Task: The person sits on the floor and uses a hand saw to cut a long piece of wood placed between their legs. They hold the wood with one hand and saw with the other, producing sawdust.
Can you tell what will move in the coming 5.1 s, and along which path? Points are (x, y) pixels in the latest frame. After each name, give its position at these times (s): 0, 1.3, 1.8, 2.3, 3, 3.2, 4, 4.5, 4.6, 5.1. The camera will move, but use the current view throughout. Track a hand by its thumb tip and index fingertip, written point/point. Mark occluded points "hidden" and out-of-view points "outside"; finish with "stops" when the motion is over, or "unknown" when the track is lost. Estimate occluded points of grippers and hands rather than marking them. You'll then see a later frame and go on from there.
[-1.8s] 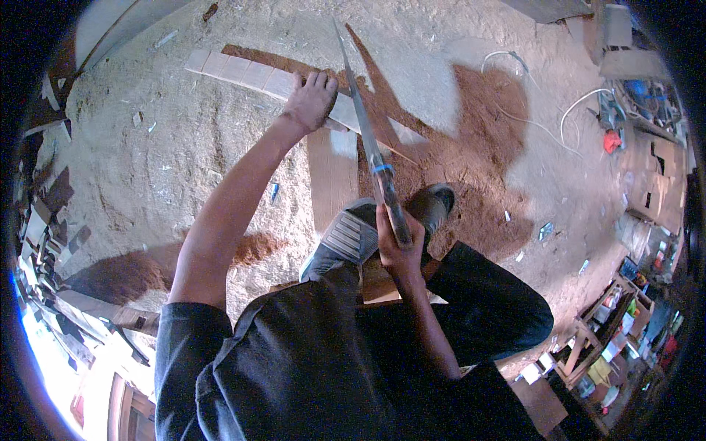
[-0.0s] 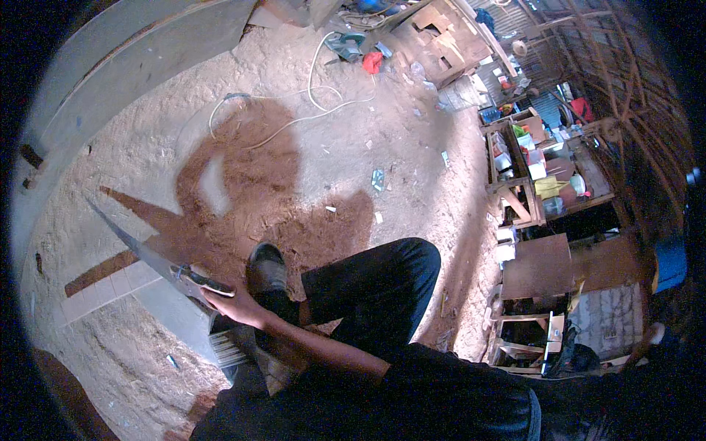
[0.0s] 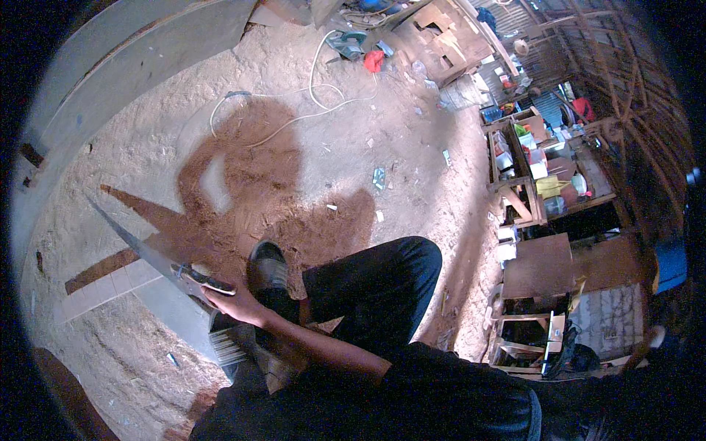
long curved wooden plank: (150, 272) (139, 283) (137, 276) (140, 269) (138, 274) (140, 270) (139, 270) (134, 268) (137, 266) (140, 265)
left hand: (264, 277)/(259, 242) (93, 285)/(104, 298) (98, 272)/(109, 294) (103, 267)/(109, 286) (102, 271)/(110, 290) (102, 266)/(108, 284) (104, 265)/(111, 285) (103, 269)/(109, 289) (104, 265)/(110, 285) (102, 260)/(108, 277)
right hand: (204, 292)/(206, 295) (219, 290)/(230, 299) (209, 292)/(216, 298) (211, 297)/(214, 297) (202, 292)/(207, 296) (204, 304)/(211, 305) (204, 306)/(211, 309) (203, 303)/(208, 307) (204, 302)/(209, 306) (212, 311)/(215, 313)

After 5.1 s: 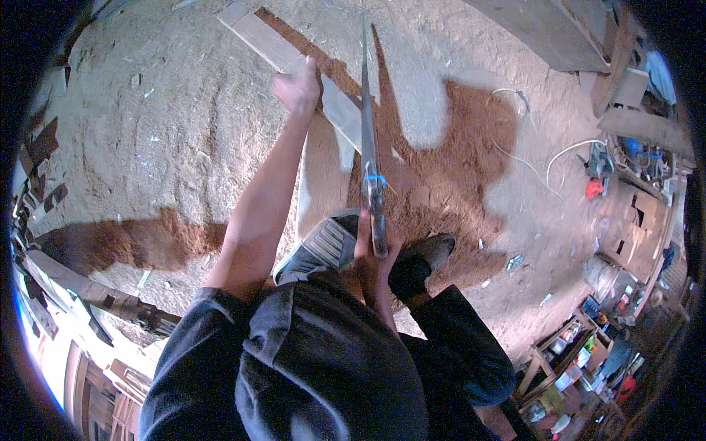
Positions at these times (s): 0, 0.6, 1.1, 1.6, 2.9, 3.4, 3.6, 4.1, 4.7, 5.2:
hand saw with blue tie: (368, 146) (369, 129) (365, 132) (363, 141) (362, 142) (360, 178) (358, 177) (372, 174) (371, 142) (365, 163)
long curved wooden plank: (328, 98) (328, 99) (325, 97) (322, 98) (320, 95) (320, 96) (319, 90) (324, 89) (323, 89) (318, 85)
left hand: (312, 58)/(294, 72) (314, 60)/(291, 79) (312, 59)/(294, 77) (308, 60)/(284, 78) (304, 57)/(280, 75) (306, 56)/(286, 74) (306, 51)/(286, 71) (308, 50)/(280, 65) (311, 50)/(284, 64) (308, 52)/(277, 69)
right hand: (364, 215)/(362, 218) (362, 195)/(359, 203) (356, 197)/(353, 206) (356, 207)/(354, 213) (354, 207)/(351, 213) (351, 252)/(350, 263) (346, 254)/(346, 264) (363, 231)/(362, 233) (358, 198)/(355, 194) (358, 215)/(355, 220)

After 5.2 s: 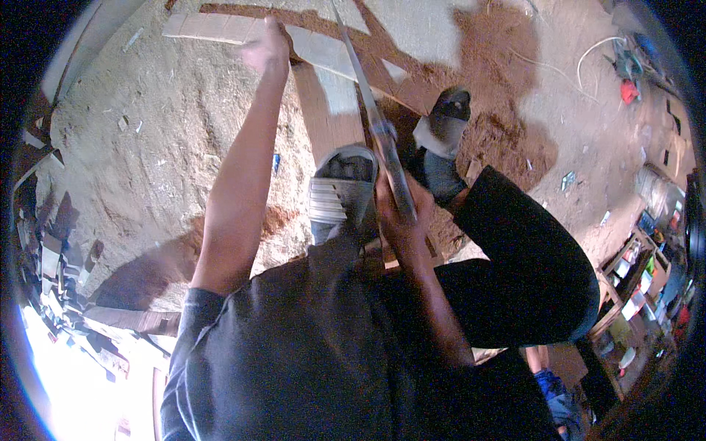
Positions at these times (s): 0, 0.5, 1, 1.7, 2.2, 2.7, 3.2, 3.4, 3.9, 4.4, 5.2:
hand saw with blue tie: (371, 105) (363, 61) (365, 106) (364, 95) (368, 94) (366, 65) (375, 115) (377, 65) (374, 116) (372, 75) (371, 66)
long curved wooden plank: (302, 45) (307, 42) (299, 48) (302, 46) (302, 43) (310, 41) (305, 46) (321, 37) (305, 44) (312, 40) (317, 39)
left hand: (274, 19)/(253, 47) (279, 16)/(258, 44) (268, 19)/(253, 44) (270, 19)/(254, 42) (276, 19)/(259, 41) (284, 15)/(263, 39) (276, 18)/(259, 45) (289, 10)/(284, 23) (273, 22)/(269, 43) (281, 13)/(276, 26) (285, 13)/(280, 33)
right hand: (381, 165)/(380, 171) (369, 129)/(368, 136) (376, 166)/(375, 173) (377, 149)/(375, 155) (381, 156)/(383, 168) (377, 132)/(376, 135) (383, 163)/(384, 167) (383, 125)/(384, 125) (382, 179)/(383, 170) (389, 135)/(384, 140) (383, 133)/(378, 132)

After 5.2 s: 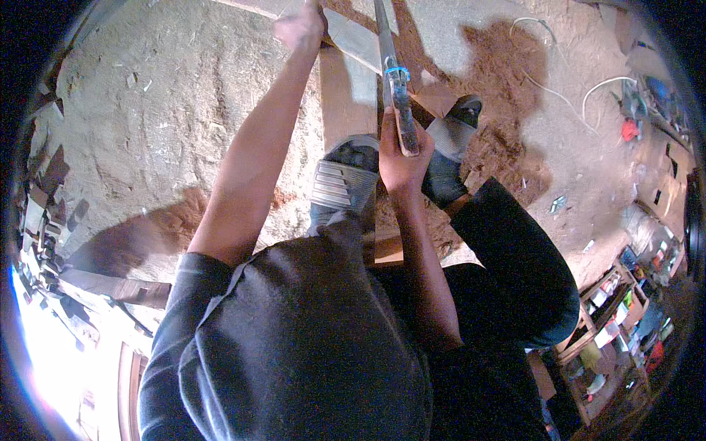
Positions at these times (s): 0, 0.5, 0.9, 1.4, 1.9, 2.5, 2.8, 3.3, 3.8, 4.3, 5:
hand saw with blue tie: (389, 62) (386, 109) (381, 106) (389, 63) (382, 77) (384, 62) (386, 87) (380, 53) (399, 59) (395, 67) (403, 77)
long curved wooden plank: (334, 30) (328, 35) (321, 33) (333, 30) (326, 34) (329, 31) (325, 29) (328, 30) (347, 33) (346, 34) (349, 26)
left hand: outside/(299, 18) (301, 4)/(292, 18) (295, 4)/(287, 18) (311, 2)/(297, 18) (299, 1)/(293, 12) (302, 2)/(296, 16) outside/(288, 13) outside/(288, 16) outside/(306, 23) outside/(299, 17) (379, 81)/(383, 43)
right hand: (391, 127)/(386, 125) (388, 165)/(386, 170) (385, 174)/(383, 177) (385, 132)/(390, 128) (387, 145)/(383, 148) (383, 117)/(383, 126) (387, 151)/(386, 159) (381, 119)/(379, 122) (406, 121)/(401, 124) (400, 131)/(396, 151) (402, 150)/(398, 158)

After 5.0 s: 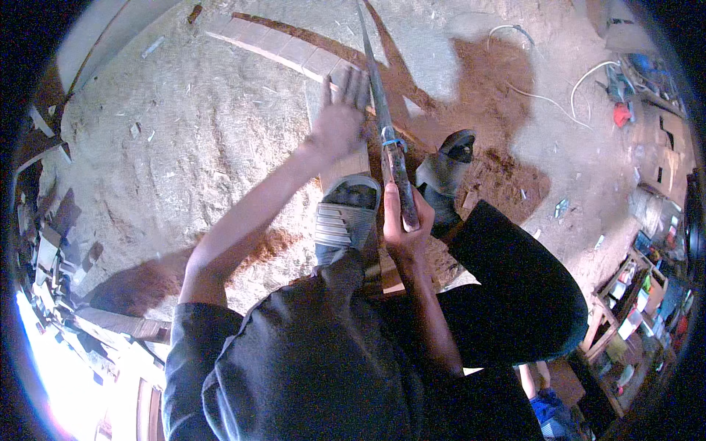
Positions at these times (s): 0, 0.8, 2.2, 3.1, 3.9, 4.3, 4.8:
hand saw with blue tie: (384, 116) (378, 118) (368, 129) (371, 124) (371, 122) (376, 121) (370, 113)
long curved wooden plank: (331, 68) (323, 71) (316, 72) (320, 70) (313, 71) (321, 74) (319, 72)
left hand: (366, 119)/(364, 81) (353, 125)/(361, 88) (337, 132)/(353, 90) (345, 130)/(356, 90) (341, 57)/(324, 44) (340, 51)/(327, 49) (348, 56)/(331, 60)
right hand: (391, 186)/(389, 194) (379, 196)/(379, 193) (377, 196)/(379, 208) (377, 192)/(380, 202) (389, 197)/(386, 207) (387, 200)/(385, 209) (382, 180)/(375, 193)

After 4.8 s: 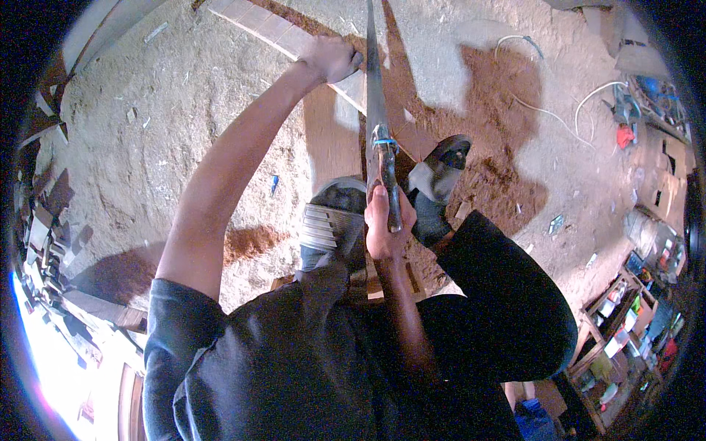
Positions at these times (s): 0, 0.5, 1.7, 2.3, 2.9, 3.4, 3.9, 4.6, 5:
hand saw with blue tie: (376, 116) (386, 117) (376, 90) (371, 107) (376, 118) (374, 102) (376, 113) (373, 114) (366, 123)
left hand: (360, 54)/(342, 57) (366, 57)/(347, 60) (366, 52)/(348, 57) (365, 52)/(347, 55) (368, 51)/(350, 55) (364, 52)/(348, 52) (365, 51)/(355, 52) (361, 52)/(348, 53) (356, 48)/(344, 49)
right hand: (381, 186)/(373, 199) (375, 180)/(371, 194) (382, 154)/(375, 173) (373, 170)/(369, 184) (375, 178)/(374, 189) (375, 162)/(372, 181) (376, 172)/(376, 189) (372, 167)/(368, 176) (366, 176)/(365, 185)

